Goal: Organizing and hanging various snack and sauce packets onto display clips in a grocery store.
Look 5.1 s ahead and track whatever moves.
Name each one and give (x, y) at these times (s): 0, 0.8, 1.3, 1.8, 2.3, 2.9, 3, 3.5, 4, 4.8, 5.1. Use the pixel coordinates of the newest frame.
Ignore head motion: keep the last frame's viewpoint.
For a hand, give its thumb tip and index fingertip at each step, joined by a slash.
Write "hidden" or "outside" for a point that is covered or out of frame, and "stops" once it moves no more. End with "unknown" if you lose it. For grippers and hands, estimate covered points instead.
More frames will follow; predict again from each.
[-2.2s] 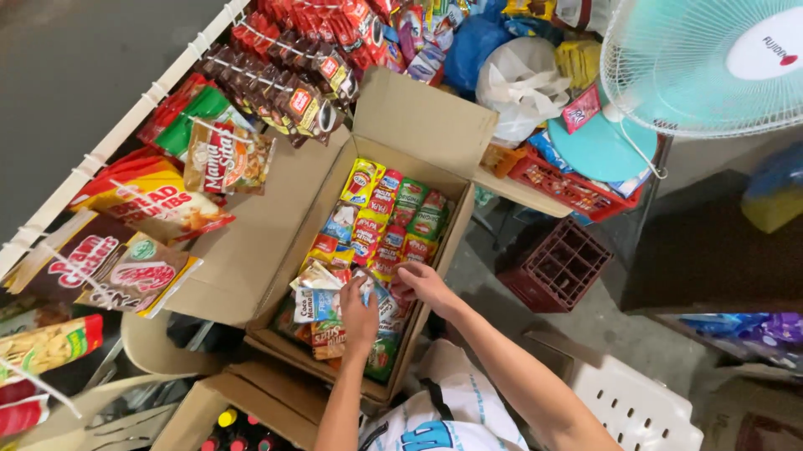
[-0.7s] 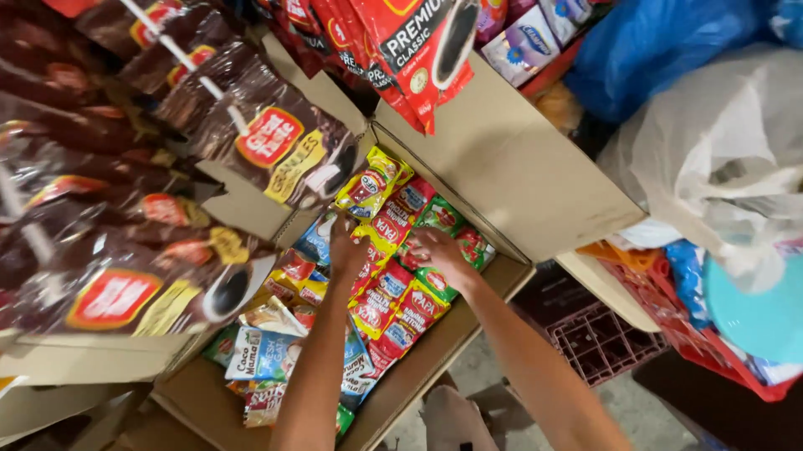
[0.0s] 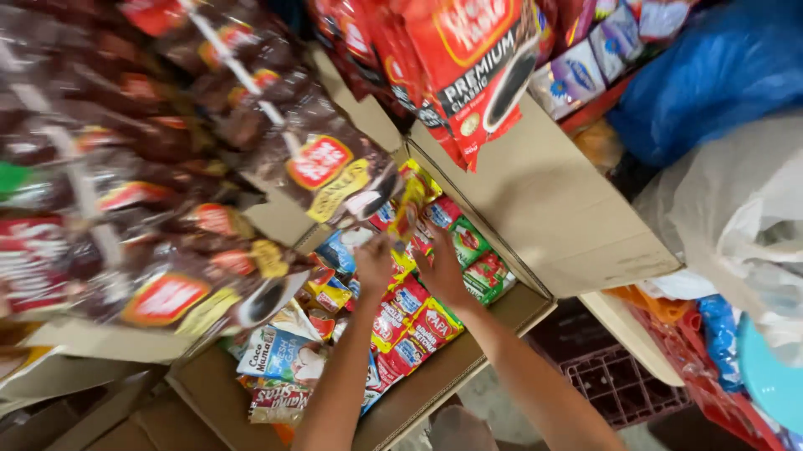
yellow UFC ketchup pouch: (405, 215) outside outside outside outside outside outside outside outside outside outside
left hand: (392, 235)/(393, 235) outside outside outside outside outside outside outside outside outside outside
right hand: (417, 252)/(428, 219) outside outside outside outside outside outside outside outside outside outside

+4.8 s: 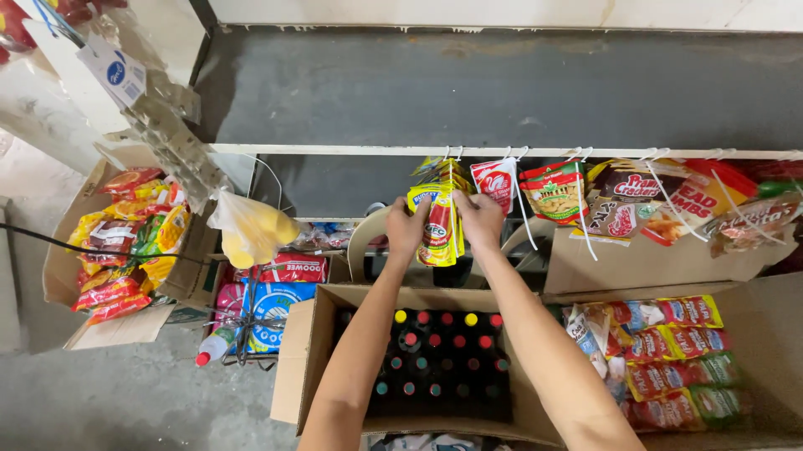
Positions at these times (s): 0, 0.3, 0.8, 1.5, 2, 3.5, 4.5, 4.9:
yellow UFC ketchup pouch: (435, 228) (434, 219) (433, 219) (422, 230) (434, 263) stops
left hand: (428, 199)/(416, 206) (443, 219)/(410, 190) (449, 228)/(399, 196) (424, 253)/(392, 232) (458, 314)/(441, 290) (645, 444)/(639, 433) (657, 438)/(649, 429) (663, 420)/(655, 412)
right hand: (456, 194)/(458, 205) (456, 192)/(457, 207) (456, 200)/(457, 216) (459, 243)/(452, 246) (533, 327)/(521, 328) (674, 443)/(652, 441) (706, 439)/(684, 439) (731, 422)/(712, 422)

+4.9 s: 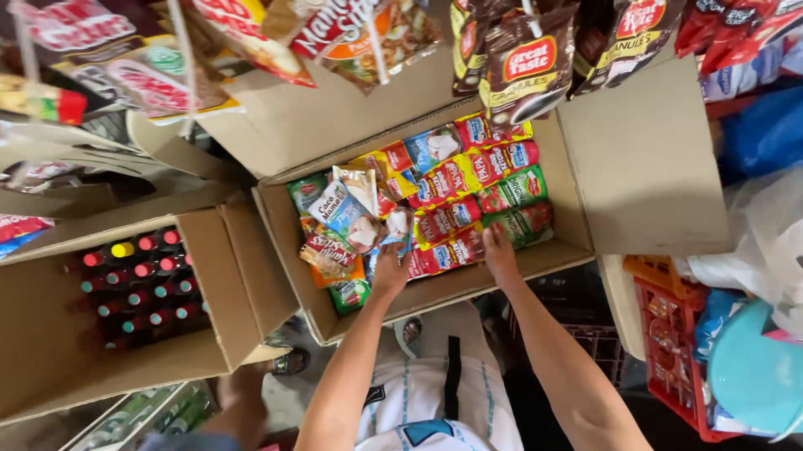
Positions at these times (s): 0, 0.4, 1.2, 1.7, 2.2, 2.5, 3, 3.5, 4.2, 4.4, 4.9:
red Papa banana ketchup pouch: (447, 220) (447, 220) (441, 219) (435, 229) (426, 237) (426, 237) (426, 237) hidden hidden hidden hidden
left hand: (407, 250)/(403, 243) (424, 240)/(416, 233) (414, 247)/(403, 232) (347, 267)/(340, 268) (357, 283)/(360, 286) (365, 283)/(372, 284) (370, 271)/(369, 261) (308, 243)/(310, 215) unknown
right hand: (486, 227)/(474, 231) (477, 208)/(475, 217) (466, 217)/(477, 205) (454, 235)/(463, 223) (442, 251)/(447, 242) (425, 264)/(432, 253) (390, 276)/(394, 263) (321, 255)/(315, 233) unknown

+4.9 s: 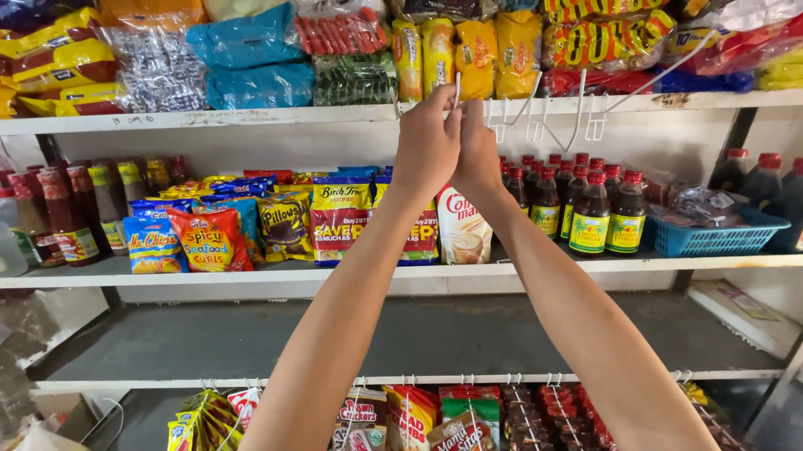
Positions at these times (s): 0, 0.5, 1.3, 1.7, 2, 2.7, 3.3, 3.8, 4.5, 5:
white wire display hook: (455, 95) (420, 202) (358, 387) outside outside outside outside (110, 398) (143, 372) (136, 371)
left hand: (457, 108)/(457, 89) (472, 126)/(469, 122) (338, 343)/(340, 326) (166, 421)/(164, 410) (69, 435)/(65, 424) outside outside (47, 439)/(51, 426) (83, 411)/(91, 398) (77, 409)/(80, 397)
right hand: (431, 136)/(460, 111) (456, 139)/(460, 144) (349, 379)/(343, 368) (298, 439)/outside outside outside outside (114, 418)/(114, 416) (137, 390)/(138, 391) (122, 400)/(132, 391)

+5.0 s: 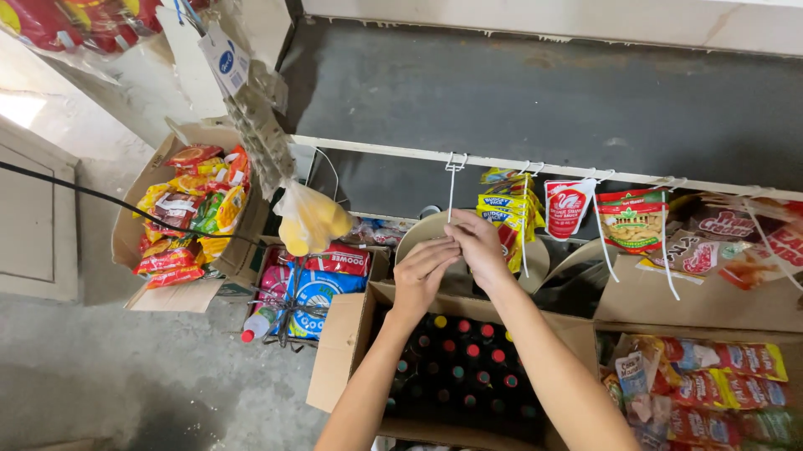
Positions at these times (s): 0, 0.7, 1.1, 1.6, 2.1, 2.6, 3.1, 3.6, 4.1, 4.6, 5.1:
white wire display hook: (452, 194) (443, 196) (464, 208) stops
red Papa banana ketchup pouch: (703, 426) (703, 426) (703, 426) (703, 426) (703, 426) (703, 426) (703, 426) (714, 438) (694, 439) (724, 447) (719, 450)
left hand: (454, 260)/(456, 248) (441, 253)/(441, 239) (473, 294)/(462, 266) (612, 392)/(612, 373) (693, 450)/(687, 432) outside/(713, 450) outside/(721, 448) outside/(710, 435) (710, 448)/(694, 437) (729, 423)/(734, 424) (763, 436)/(757, 430)
right hand: (448, 228)/(446, 214) (446, 246)/(436, 242) (501, 330)/(488, 322) (651, 417)/(633, 407) outside outside outside outside/(755, 449) (722, 447)/(726, 450) outside outside

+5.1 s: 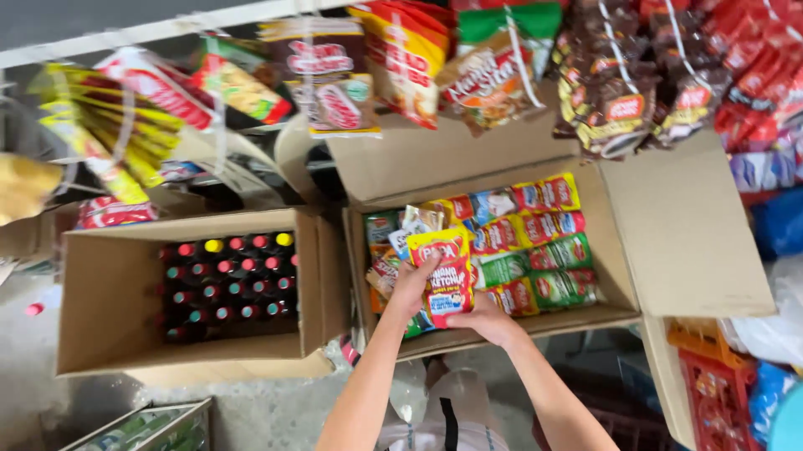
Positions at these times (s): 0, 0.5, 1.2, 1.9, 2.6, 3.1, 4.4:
red Papa banana ketchup pouch: (443, 277) (301, 324) (146, 373) (59, 301) outside outside outside
left hand: (437, 254)/(442, 249) (282, 332)/(285, 308) (106, 392)/(100, 365) outside outside outside outside
right hand: (448, 321)/(441, 297) (290, 395)/(284, 362) (126, 443)/(132, 423) (36, 265)/(44, 261) outside outside outside

